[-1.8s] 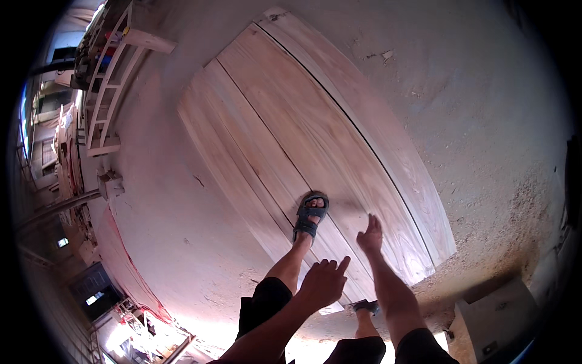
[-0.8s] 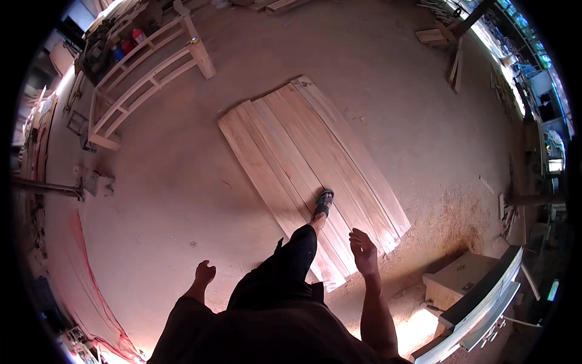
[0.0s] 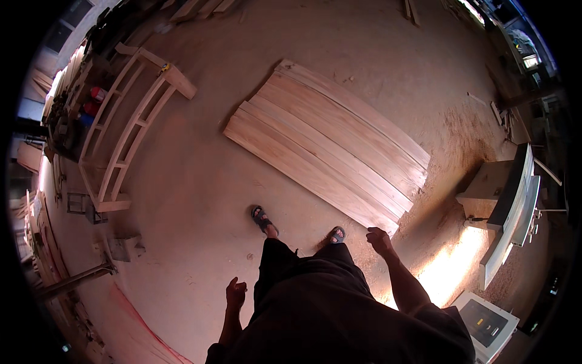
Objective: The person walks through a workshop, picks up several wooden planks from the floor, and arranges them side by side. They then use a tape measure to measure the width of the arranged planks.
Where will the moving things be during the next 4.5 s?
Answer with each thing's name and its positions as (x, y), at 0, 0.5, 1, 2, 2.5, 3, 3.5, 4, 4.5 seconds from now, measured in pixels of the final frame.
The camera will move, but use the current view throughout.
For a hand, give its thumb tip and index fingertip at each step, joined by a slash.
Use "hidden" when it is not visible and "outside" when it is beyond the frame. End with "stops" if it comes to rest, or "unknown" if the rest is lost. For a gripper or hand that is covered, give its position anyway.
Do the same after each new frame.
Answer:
yellow tape measure: (166, 67) (166, 67) (166, 67) (170, 70) (170, 63) (164, 72) (160, 80) (161, 104) (222, 98)
left hand: (243, 285)/(236, 278) (167, 239)/(163, 234) (142, 170)/(142, 167) (170, 77)/(169, 76) (171, 73)/(171, 69) (162, 95)/(174, 91) (165, 98)/(175, 96) (228, 48)/(235, 44) (190, 77)/(200, 73)
right hand: (370, 235)/(367, 231) (296, 239)/(297, 233) (220, 149)/(224, 147) (160, 93)/(168, 93) (157, 117)/(164, 117) (170, 94)/(178, 99) (160, 100)/(163, 102) (154, 168)/(153, 168) (220, 112)/(216, 114)

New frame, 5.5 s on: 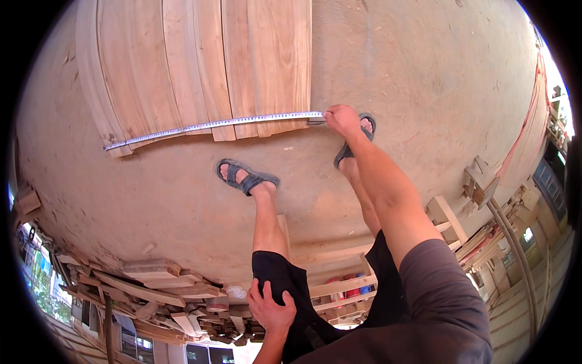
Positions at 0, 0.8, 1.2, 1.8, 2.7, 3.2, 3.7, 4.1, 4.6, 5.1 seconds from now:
yellow tape measure: (327, 117) (349, 171) (495, 154) hidden hidden hidden hidden hidden hidden hidden
left hand: (284, 295)/(269, 285) (293, 283)/(271, 270) (320, 284)/(285, 261) (469, 132)/(414, 106) unknown
right hand: (327, 114)/(329, 114) (349, 172)/(348, 172) (496, 156)/(490, 156) unknown

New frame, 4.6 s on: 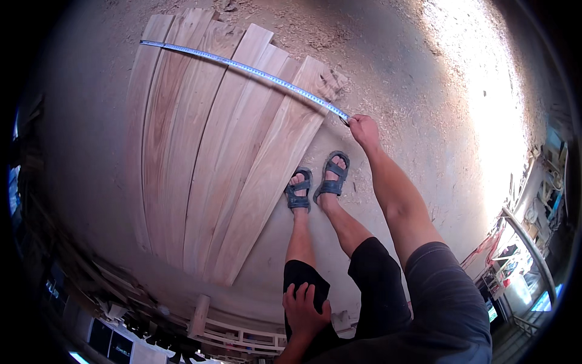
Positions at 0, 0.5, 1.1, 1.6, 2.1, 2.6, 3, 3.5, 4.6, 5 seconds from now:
yellow tape measure: (351, 122) (346, 123) (360, 196) (426, 259) (399, 308) (329, 347) (346, 349) (306, 335) (265, 221) (254, 216)
long pale wooden plank: (270, 177) (270, 177) (270, 177) (270, 177) (270, 177) (270, 177) (270, 177) (270, 177) (280, 201) (260, 189)
left hand: (325, 303)/(312, 288) (330, 305)/(319, 290) (322, 296)/(312, 282) (310, 323)/(300, 311) (276, 341)/(271, 333) (327, 350)/(325, 345) (291, 353)/(289, 349) (245, 339)/(247, 332) (239, 254)/(245, 246) (227, 252)/(233, 242)
right hand: (351, 120)/(351, 123) (346, 121)/(346, 125) (359, 195)/(358, 200) (425, 257)/(424, 260) (394, 308)/(396, 309) (320, 346)/(323, 342) (343, 349)/(344, 347) (301, 331)/(301, 331) (264, 211)/(264, 211) (251, 206)/(249, 207)

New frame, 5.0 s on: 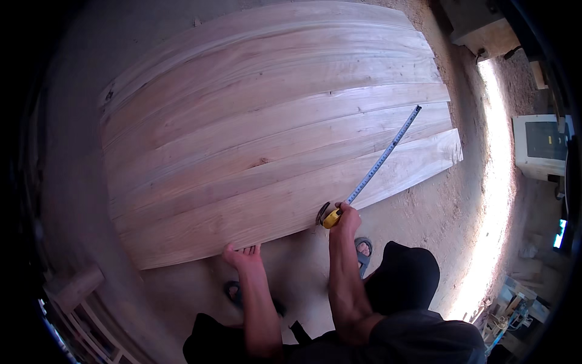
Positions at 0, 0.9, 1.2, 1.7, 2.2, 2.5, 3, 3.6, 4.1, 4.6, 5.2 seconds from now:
yellow tape measure: (333, 217) (327, 284) (430, 340) (478, 273) (452, 159) (445, 169) (443, 182) (454, 206) (386, 312) (229, 332) (168, 283)
long pale wooden plank: (291, 208) (306, 182) stops
left hand: (229, 242)/(239, 238) (334, 243)/(338, 247) (364, 245)/(368, 245) (422, 305)/(400, 284) (418, 352)/(400, 340) (423, 349)/(405, 337) (420, 348)/(402, 333) (401, 351)/(381, 336) outside outside outside
right hand: (344, 203)/(339, 203) (329, 259)/(321, 268) (431, 331)/(422, 338) (481, 267)/(473, 273) (454, 156)/(449, 160) (449, 169)/(445, 173) (445, 179)/(441, 183) (454, 200)/(451, 207) (383, 309)/(377, 311) (219, 317)/(223, 317) (164, 270)/(166, 272)

